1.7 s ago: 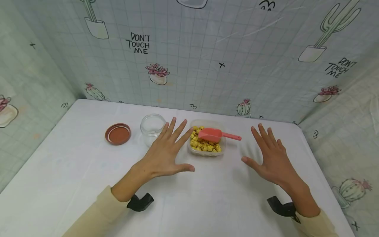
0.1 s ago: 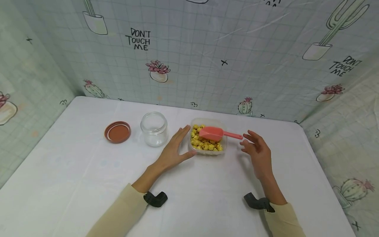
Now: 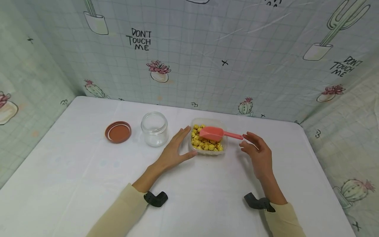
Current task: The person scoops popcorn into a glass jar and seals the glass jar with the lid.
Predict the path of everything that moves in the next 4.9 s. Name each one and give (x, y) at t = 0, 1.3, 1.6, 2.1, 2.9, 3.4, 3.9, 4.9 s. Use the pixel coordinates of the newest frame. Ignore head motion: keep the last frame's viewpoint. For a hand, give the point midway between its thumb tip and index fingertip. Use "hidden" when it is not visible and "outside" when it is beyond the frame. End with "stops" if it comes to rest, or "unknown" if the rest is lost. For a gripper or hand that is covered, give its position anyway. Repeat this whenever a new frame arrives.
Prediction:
pink plastic scoop: (217, 134) (219, 132) (221, 133) (225, 129) (222, 132) (215, 135) stops
right hand: (244, 136) (243, 127) (246, 125) (248, 121) (245, 124) (234, 130) (230, 135) (234, 135)

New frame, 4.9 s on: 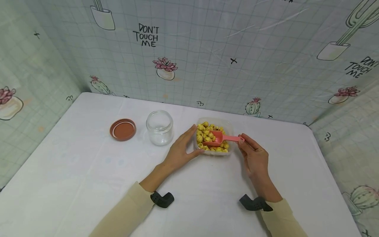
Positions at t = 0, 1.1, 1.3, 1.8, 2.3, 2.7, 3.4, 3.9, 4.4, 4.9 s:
pink plastic scoop: (220, 138) (228, 134) (228, 133) (226, 129) (221, 126) (218, 125) (211, 125) (204, 128) (202, 128) (200, 128)
clear glass jar: (159, 128) (159, 128) (159, 128) (159, 128) (160, 128) (166, 129) (175, 130) stops
left hand: (198, 139) (192, 139) (174, 134) (151, 127) (157, 127) (164, 129) (173, 130) stops
right hand: (241, 136) (251, 135) (251, 133) (251, 130) (246, 126) (244, 124) (236, 123) (229, 126) (226, 124) (224, 122)

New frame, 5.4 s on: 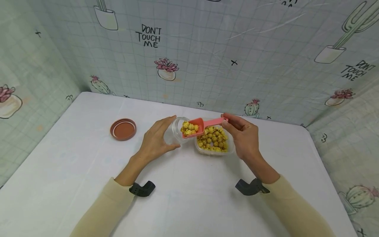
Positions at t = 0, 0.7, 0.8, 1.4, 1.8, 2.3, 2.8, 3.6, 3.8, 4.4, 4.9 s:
pink plastic scoop: (200, 126) (198, 121) (198, 121) (201, 120) (206, 121) (218, 124) (224, 128) (233, 132) (235, 133) (234, 134) (233, 129)
clear glass jar: (177, 131) (177, 131) (177, 131) (175, 131) (170, 130) (164, 130) stops
left hand: (176, 132) (176, 131) (176, 131) (174, 131) (167, 131) (162, 131) (160, 130) (163, 134) (182, 145) (196, 142) (198, 141)
right hand: (223, 118) (218, 110) (218, 110) (225, 111) (232, 115) (246, 122) (251, 128) (260, 131) (261, 131) (259, 130) (256, 125)

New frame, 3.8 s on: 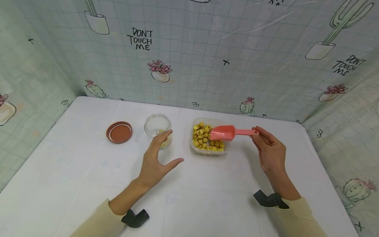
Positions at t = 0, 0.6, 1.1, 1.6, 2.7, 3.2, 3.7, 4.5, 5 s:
pink plastic scoop: (229, 132) (229, 133) (228, 128) (222, 129) (214, 136) stops
left hand: (176, 145) (191, 142) stops
right hand: (255, 129) (253, 128) (250, 123) (241, 125) (231, 134) (231, 134) (232, 134) (235, 135) (232, 134)

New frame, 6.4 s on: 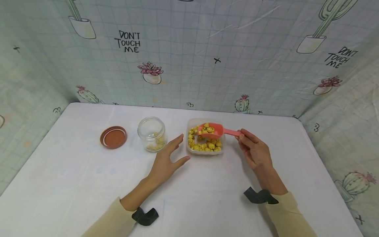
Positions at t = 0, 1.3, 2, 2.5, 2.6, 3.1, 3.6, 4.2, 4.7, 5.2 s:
pink plastic scoop: (218, 130) (213, 126) (201, 126) (192, 125) (191, 125) (186, 126) (182, 125) (180, 122) (179, 121) (182, 120)
left hand: (185, 147) (143, 134) (149, 134) (153, 134) stops
right hand: (240, 132) (237, 127) (226, 125) (217, 123) (216, 123) (212, 123) (207, 119) (201, 113) (198, 111) (205, 111)

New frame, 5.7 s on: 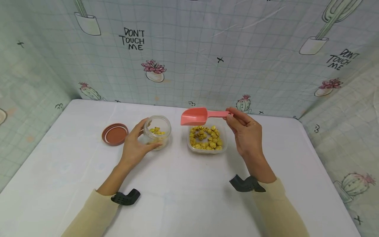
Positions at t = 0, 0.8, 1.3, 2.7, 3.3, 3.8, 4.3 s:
pink plastic scoop: (201, 116) (214, 120) (221, 123) (227, 131) (222, 138) (219, 141) (215, 142)
left hand: (154, 132) (150, 132) (147, 132) (185, 147) (191, 145) (191, 142) (191, 142)
right hand: (229, 112) (241, 118) (246, 119) (245, 123) (239, 127) (238, 135) (233, 140)

